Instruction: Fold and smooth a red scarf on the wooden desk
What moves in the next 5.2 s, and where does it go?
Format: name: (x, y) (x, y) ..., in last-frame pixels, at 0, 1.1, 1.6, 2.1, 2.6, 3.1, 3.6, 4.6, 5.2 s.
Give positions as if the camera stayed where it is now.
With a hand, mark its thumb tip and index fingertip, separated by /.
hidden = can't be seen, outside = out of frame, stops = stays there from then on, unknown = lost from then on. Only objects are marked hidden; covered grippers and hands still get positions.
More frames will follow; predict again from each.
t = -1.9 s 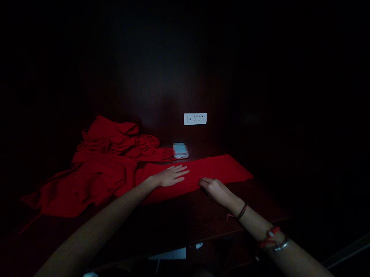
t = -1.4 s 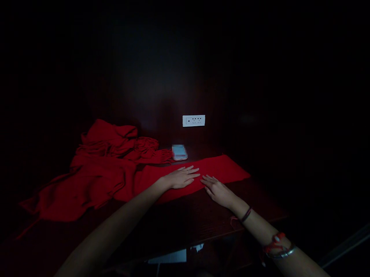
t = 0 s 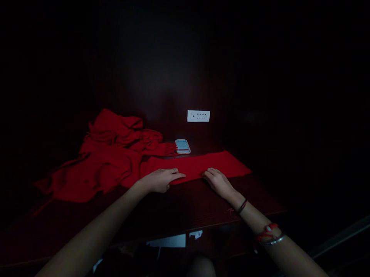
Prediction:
long red scarf: (165, 168) (167, 167) (164, 168) (169, 167) (169, 165) (170, 164) (167, 165) (170, 160) (165, 163)
left hand: (170, 184)/(185, 176) (174, 175)/(172, 175) (169, 179)/(171, 173) (167, 173)/(169, 168) (169, 169)/(167, 168) (171, 168)/(168, 169) (156, 163)/(160, 161) (166, 165)/(167, 165) (153, 162)/(155, 161)
right hand: (204, 177)/(202, 178) (185, 178)/(183, 175) (187, 177)/(187, 179) (191, 170)/(189, 168) (184, 166)/(183, 167) (182, 169)/(180, 165) (186, 162)/(188, 165) (190, 158)/(189, 159) (193, 157)/(192, 159)

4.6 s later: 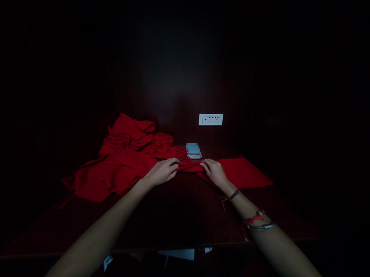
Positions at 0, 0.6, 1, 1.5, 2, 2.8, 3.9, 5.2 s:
long red scarf: (180, 165) (175, 168) (173, 168) (172, 172) (168, 184) (169, 184) (172, 174) (179, 174)
left hand: (176, 170)/(177, 170) (163, 166)/(165, 166) (148, 169)/(151, 168) (134, 173)/(144, 168) unknown
right hand: (201, 164)/(199, 165) (204, 163)/(203, 165) (203, 164)/(202, 166) (202, 166)/(200, 167) (190, 191)/(187, 192) (187, 191)/(185, 192) (201, 178)/(196, 174) (268, 177)/(262, 175)

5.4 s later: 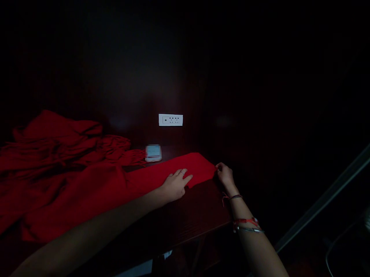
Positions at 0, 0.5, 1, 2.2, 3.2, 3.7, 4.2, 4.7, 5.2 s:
left hand: (184, 189)/(192, 175) (175, 188)/(185, 174) (171, 178)/(175, 180) (187, 172)/(193, 171) (188, 173)/(194, 169) (190, 172)/(193, 173) (194, 180)/(193, 175) (195, 187)/(195, 173) (207, 158)/(208, 155)
right hand: (219, 170)/(215, 168) (217, 167)/(215, 167) (218, 170)/(215, 171) (218, 169)/(210, 168) (211, 168)/(210, 169) (213, 167)/(210, 168) (216, 176)/(211, 175) (220, 177)/(213, 176) (220, 178)/(214, 178)

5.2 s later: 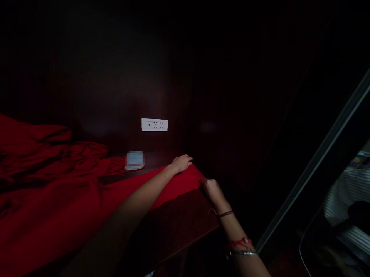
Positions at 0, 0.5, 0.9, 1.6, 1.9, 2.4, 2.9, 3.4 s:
long red scarf: (112, 195) (116, 195) (115, 190) (114, 191) (112, 190) (117, 194) (115, 192) (103, 197)
left hand: (191, 164)/(192, 160) (188, 161)/(190, 159) (182, 170)/(187, 165) (182, 174)/(189, 169) (172, 172)/(176, 167) (191, 171)/(193, 167) (180, 186)/(184, 175) (136, 200)/(138, 189)
right hand: (204, 184)/(198, 184) (203, 184)/(199, 185) (204, 184)/(199, 186) (204, 184)/(200, 184) (204, 184)/(200, 185) (204, 184)/(200, 185) (199, 184)/(193, 179) (196, 180)/(192, 178)

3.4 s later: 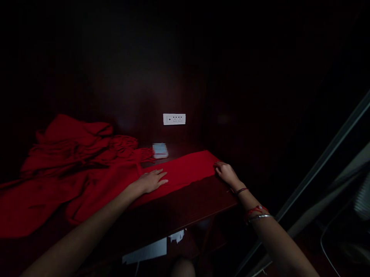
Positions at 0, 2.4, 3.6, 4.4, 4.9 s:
long red scarf: (143, 177) hidden (140, 175) (143, 188) (143, 188)

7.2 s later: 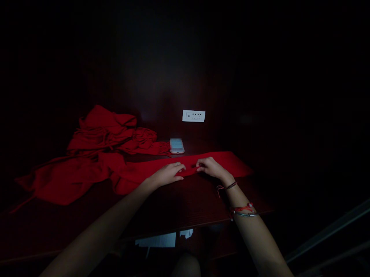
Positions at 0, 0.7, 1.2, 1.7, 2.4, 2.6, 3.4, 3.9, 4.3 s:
left hand: (183, 176)/(186, 172) (181, 175)/(179, 177) (191, 178)/(192, 178) (187, 176)/(191, 174) (193, 180)/(193, 176) (192, 178)/(191, 178) (176, 182)/(177, 182) (169, 178)/(169, 178) (169, 175)/(168, 176)
right hand: (198, 170)/(197, 170) (210, 175)/(208, 175) (211, 174)/(209, 171) (211, 174)/(210, 174) (207, 175)/(205, 175) (204, 177)/(201, 171) (195, 181)/(193, 179) (189, 180)/(188, 176) (180, 178)/(180, 178)

